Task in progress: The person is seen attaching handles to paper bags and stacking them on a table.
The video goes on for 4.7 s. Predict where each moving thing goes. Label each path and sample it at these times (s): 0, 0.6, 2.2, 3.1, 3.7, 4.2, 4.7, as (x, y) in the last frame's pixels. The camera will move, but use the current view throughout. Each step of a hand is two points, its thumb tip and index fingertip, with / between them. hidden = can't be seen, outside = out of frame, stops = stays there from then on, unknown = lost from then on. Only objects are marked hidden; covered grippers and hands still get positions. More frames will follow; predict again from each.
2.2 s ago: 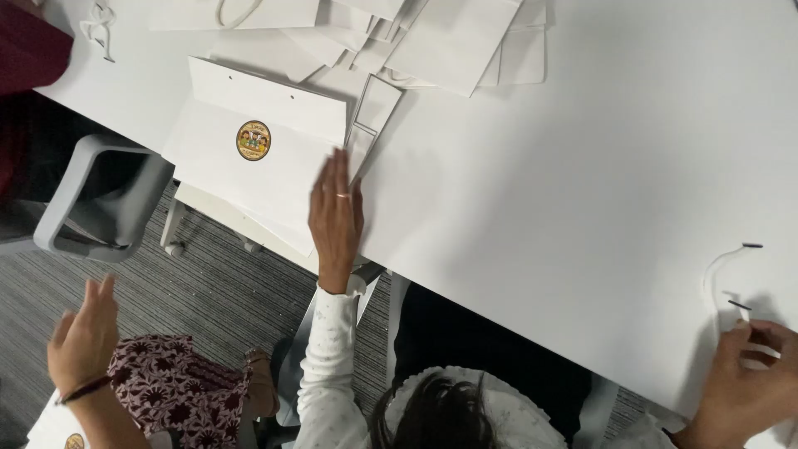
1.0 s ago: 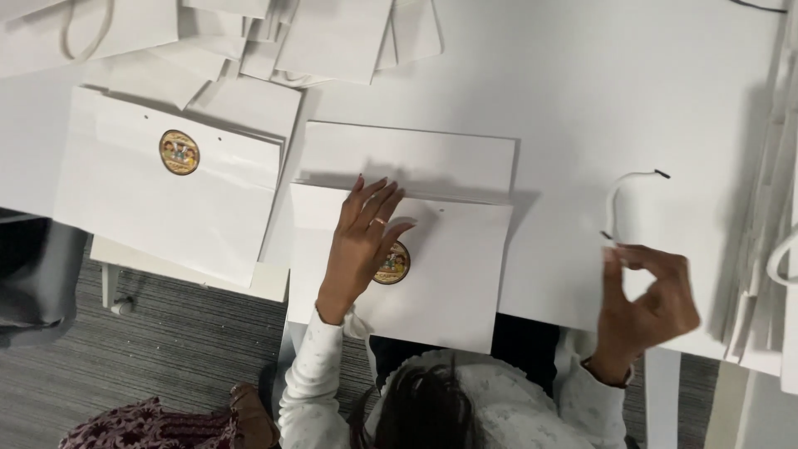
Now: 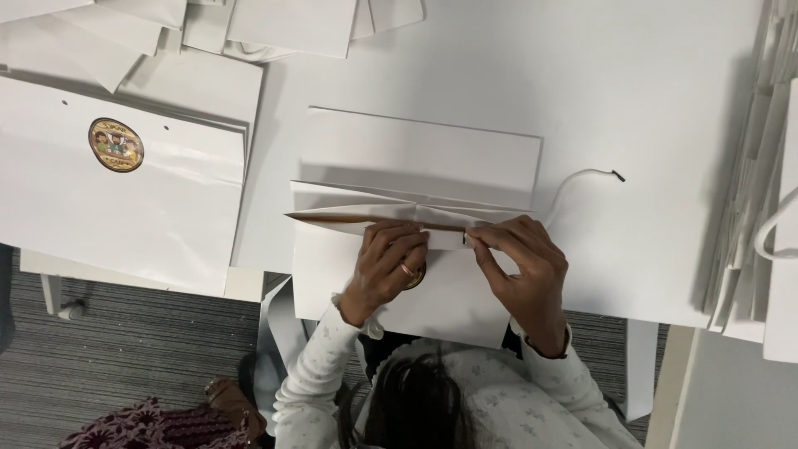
white paper bag with round logo: (414, 231) (416, 230) (410, 238) (452, 207) (527, 244) (539, 234) (525, 243)
white cord handle with black tips: (564, 187) (558, 189) hidden (655, 243) (612, 259) (634, 272) (633, 279)
left hand: (425, 251)/(424, 248) (425, 252)/(424, 248) (383, 221)/(373, 210) (397, 235)/(386, 231) (446, 247)/(452, 231) (445, 223)/(449, 214) (437, 232)/(445, 216)

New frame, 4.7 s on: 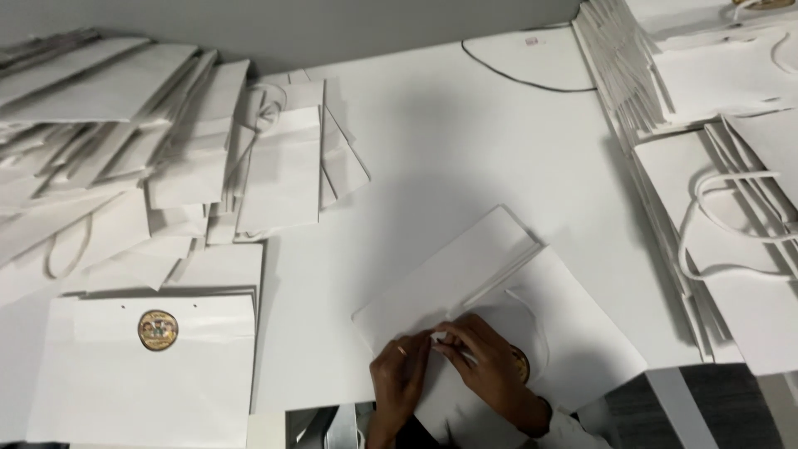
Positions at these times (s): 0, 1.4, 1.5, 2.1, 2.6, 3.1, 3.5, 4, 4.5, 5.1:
white paper bag with round logo: (499, 334) (466, 341) (464, 340) (437, 342) (446, 324) (447, 326) (444, 332) (445, 331) (444, 336) (451, 342)
white cord handle with black tips: (544, 337) (468, 338) (395, 345) (406, 319) (406, 319) (431, 324) (436, 392) (441, 404) (514, 404) (509, 352)
left hand: (425, 345)/(428, 329) (385, 360)/(381, 378) (339, 353)/(336, 354) (316, 349)/(320, 343) (401, 367)/(386, 332) (390, 337)/(382, 306) (392, 336)/(384, 304) (390, 336)/(382, 302) (385, 340)/(385, 306) (386, 353)/(400, 317)
right hand: (439, 348)/(438, 325) (423, 367)/(420, 354) (428, 366)/(422, 349) (509, 301)/(522, 293) (556, 296)/(562, 301) (414, 381)/(411, 333) (451, 423)/(453, 416) outside/(451, 426) outside/(547, 437) (563, 412)/(543, 368)

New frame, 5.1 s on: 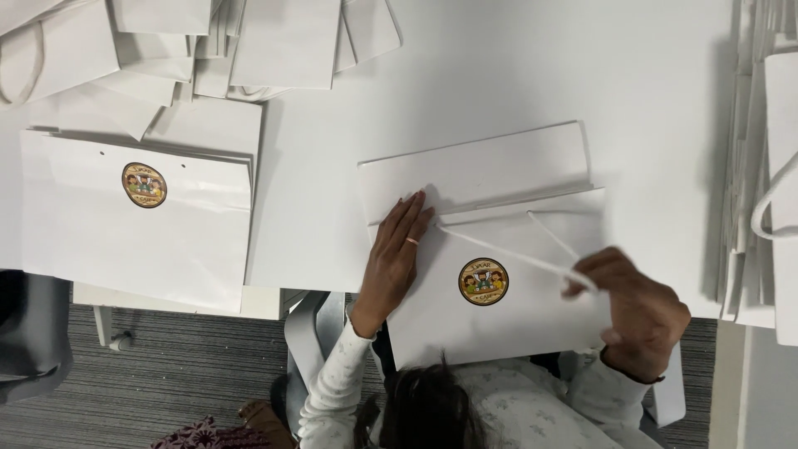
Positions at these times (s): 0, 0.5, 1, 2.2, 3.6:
white paper bag with round logo: (481, 244) (483, 244) (487, 256) (442, 205) (432, 210)
white cord handle with black tips: (580, 281) (483, 255) (483, 255) (483, 255) hidden
white cord handle with black tips: hidden hidden (527, 160) (675, 103) (587, 167)
left hand: (405, 242)/(429, 207) (416, 236)/(424, 219) (420, 251)/(434, 230) (431, 196)/(424, 151) (462, 244)/(455, 227)
right hand: (606, 345)/(596, 297) (574, 244)/(588, 206) (548, 253)/(566, 201) (596, 162)/(599, 153) (497, 215)/(496, 207)

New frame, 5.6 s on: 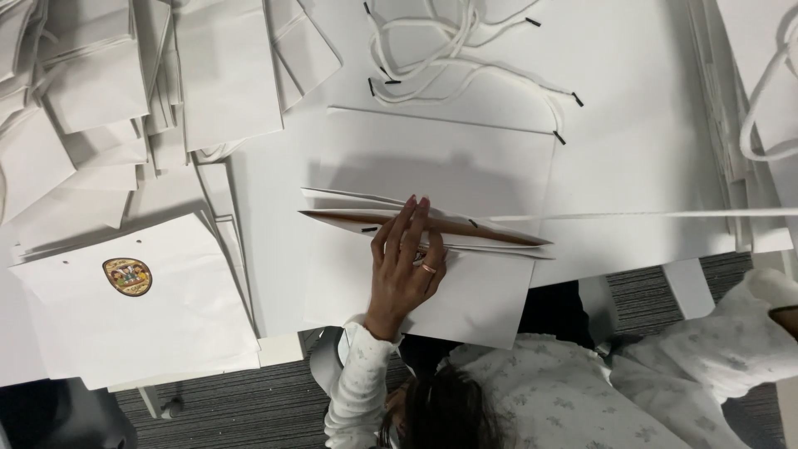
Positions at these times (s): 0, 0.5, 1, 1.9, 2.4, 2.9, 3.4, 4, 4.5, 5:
white paper bag with round logo: (430, 227) (422, 232) (423, 232) (424, 230) (425, 232) (426, 234) (428, 233) (434, 242) (454, 250) (717, 145)
white cord handle with black tips: hidden (511, 199) (458, 204) (374, 212) (379, 200) (390, 219) (468, 84) (480, 136) stops
left hand: (439, 243)/(437, 233) (438, 249)/(433, 232) (437, 252)/(428, 234) (438, 247)/(432, 237) (437, 249)/(429, 234) (433, 249)/(429, 234) (438, 251)/(435, 238) (433, 242)/(434, 206) (406, 239)/(400, 208) (368, 251)/(362, 222)

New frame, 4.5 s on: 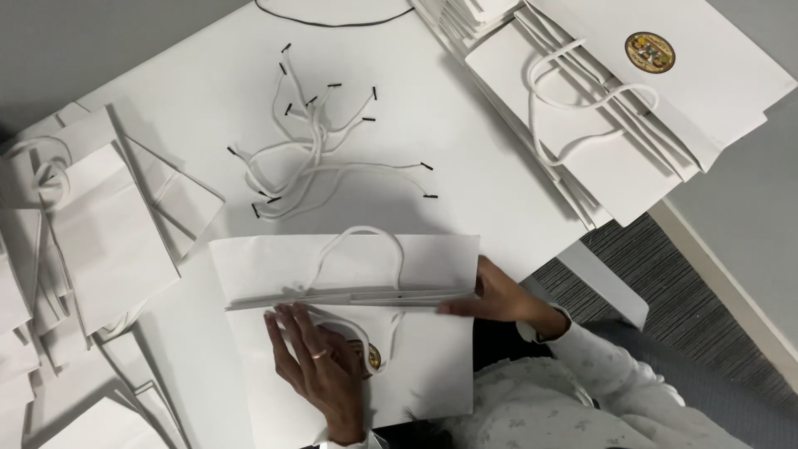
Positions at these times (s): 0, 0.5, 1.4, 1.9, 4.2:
white paper bag with round logo: (355, 327) (528, 169) (637, 103) (611, 116) hidden
white paper bag with round logo: (94, 427) (94, 427) (94, 427) (94, 427) (254, 412)
white cord handle with black tips: (355, 165) (355, 165) (355, 165) (379, 181) (513, 297)
left hand: (317, 332)/(297, 307) (281, 358)/(264, 334) (293, 341)/(292, 324) (238, 379)/(234, 361) (286, 374)/(266, 365)
right hand: (444, 304)/(433, 256) (632, 170)/(662, 140) (718, 153)/(742, 151) (454, 190)/(446, 182) (567, 251)/(581, 258)

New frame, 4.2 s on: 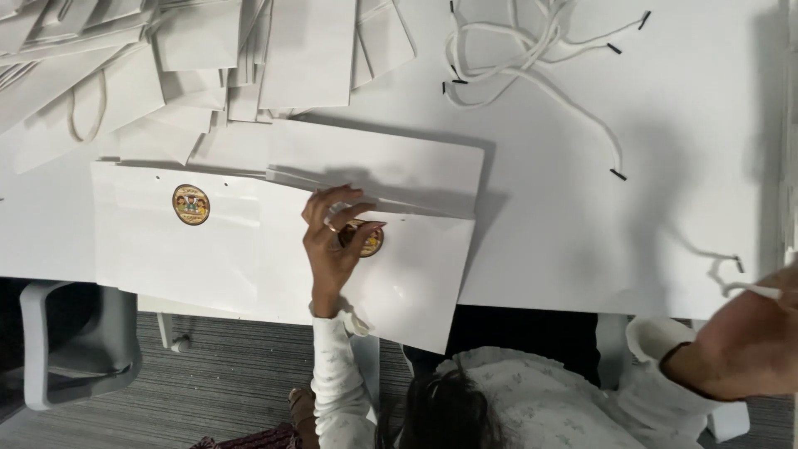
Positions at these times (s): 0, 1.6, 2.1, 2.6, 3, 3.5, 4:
white paper bag with round logo: (368, 231) (432, 233) (386, 222) (477, 232) (516, 245) stops
white cord handle with black tips: (723, 274) (603, 240) (599, 240) (594, 240) (591, 240) (582, 260) (579, 264)
left hand: (380, 224)/(369, 205) (459, 240)/(459, 223) (334, 207)/(328, 195) (395, 242)/(390, 235) (452, 255)/(443, 253) (453, 267)/(452, 256) (447, 271)/(449, 261)
right hand: (776, 270)/outside (508, 246)/(507, 240) unknown

